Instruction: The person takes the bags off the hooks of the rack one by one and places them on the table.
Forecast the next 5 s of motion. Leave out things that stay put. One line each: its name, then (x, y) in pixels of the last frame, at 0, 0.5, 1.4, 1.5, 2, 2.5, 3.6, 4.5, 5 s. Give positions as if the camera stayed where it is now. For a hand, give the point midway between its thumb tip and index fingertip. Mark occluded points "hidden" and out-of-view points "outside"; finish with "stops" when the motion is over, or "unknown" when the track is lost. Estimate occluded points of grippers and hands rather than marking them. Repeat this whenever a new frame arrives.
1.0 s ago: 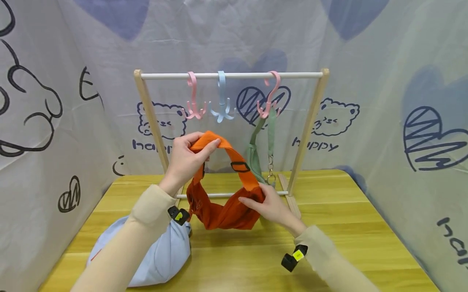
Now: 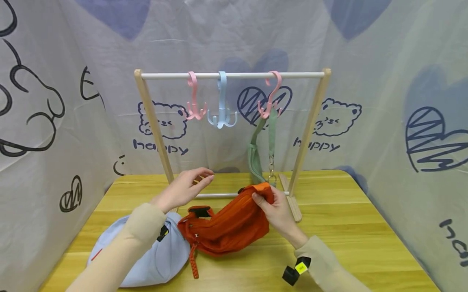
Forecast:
orange waist bag: (228, 227) (231, 223) (236, 222) (236, 222) (238, 228) (242, 236) (252, 243) (248, 248) (247, 249)
left hand: (214, 174) (221, 198) (220, 213) (219, 214) (213, 214) (221, 218) (212, 218) (195, 235) (191, 236)
right hand: (250, 190) (253, 187) (262, 184) (262, 185) (267, 189) (271, 198) (279, 208) (283, 214) (282, 218)

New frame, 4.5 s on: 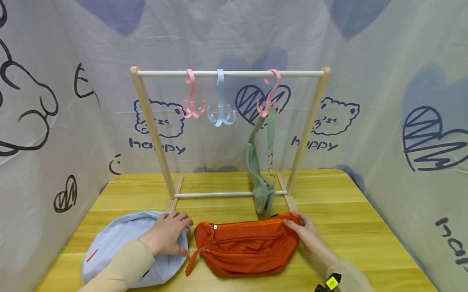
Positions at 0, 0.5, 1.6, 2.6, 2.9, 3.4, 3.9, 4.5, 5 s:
orange waist bag: (246, 247) (245, 248) (232, 251) (226, 253) (224, 254) (219, 255) (221, 253) (224, 251) (226, 249)
light blue bag: (135, 250) (134, 250) (123, 253) (112, 255) (105, 256) stops
left hand: (192, 235) (189, 236) (178, 241) (171, 229) (167, 227) (167, 226) (167, 226) (170, 225) (193, 208)
right hand: (282, 213) (280, 217) (268, 218) (262, 220) (260, 221) (256, 222) (259, 220) (263, 218) (273, 200)

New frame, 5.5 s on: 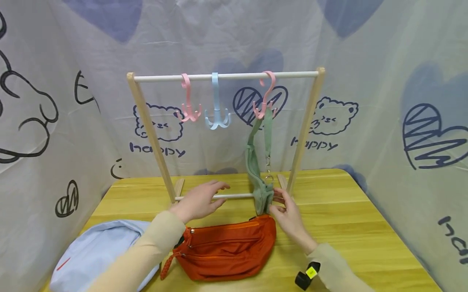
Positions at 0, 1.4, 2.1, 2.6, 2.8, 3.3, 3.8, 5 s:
green shoulder bag: (260, 187) (263, 182) (256, 194) stops
left hand: (227, 191) (245, 177) (233, 174) (229, 174) (231, 174) (234, 174) (243, 154) (246, 133)
right hand: (267, 194) (252, 202) (274, 184) (279, 162) (273, 155) (265, 144) (261, 134) (259, 122)

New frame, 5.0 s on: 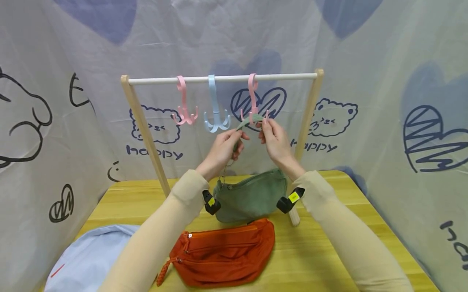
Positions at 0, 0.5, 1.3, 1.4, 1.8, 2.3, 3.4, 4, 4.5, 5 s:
green shoulder bag: (251, 199) (249, 195) (249, 191) (250, 192) (252, 195) (250, 196) (257, 197) (260, 199) (260, 202) (257, 206)
left hand: (243, 136) (241, 125) (251, 110) (253, 112) (252, 118) (250, 120) (249, 120) (263, 137) (261, 142) (259, 147)
right hand: (257, 125) (258, 125) (257, 125) (258, 125) (259, 132) (265, 144) (271, 135) (277, 152) (281, 177) (282, 193)

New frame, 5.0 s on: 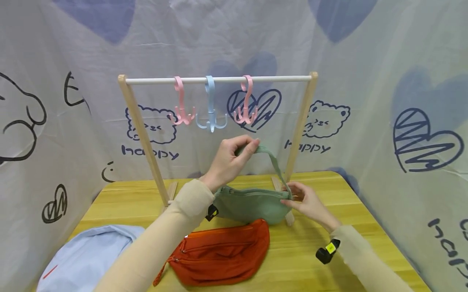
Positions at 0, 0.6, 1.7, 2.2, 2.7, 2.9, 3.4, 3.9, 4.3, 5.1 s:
green shoulder bag: (253, 205) (253, 204) (267, 186) (266, 188) (265, 193) (266, 195) (271, 207) (294, 221) (309, 236) (321, 251)
left hand: (255, 147) (250, 148) (243, 181) (231, 165) (234, 170) (237, 178) (245, 189) (265, 197) (276, 214) (278, 229)
right hand: (277, 192) (274, 191) (291, 172) (292, 173) (293, 175) (293, 174) (296, 180) (312, 187) (321, 198) (326, 211)

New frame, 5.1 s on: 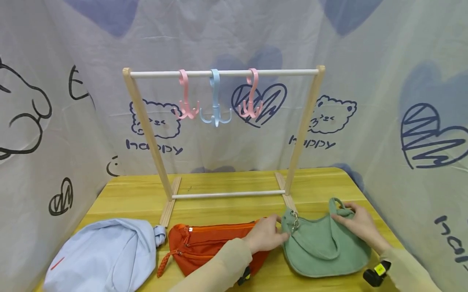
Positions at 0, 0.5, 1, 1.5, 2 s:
left hand: (282, 225) (271, 229) (258, 241) (260, 245) (263, 246)

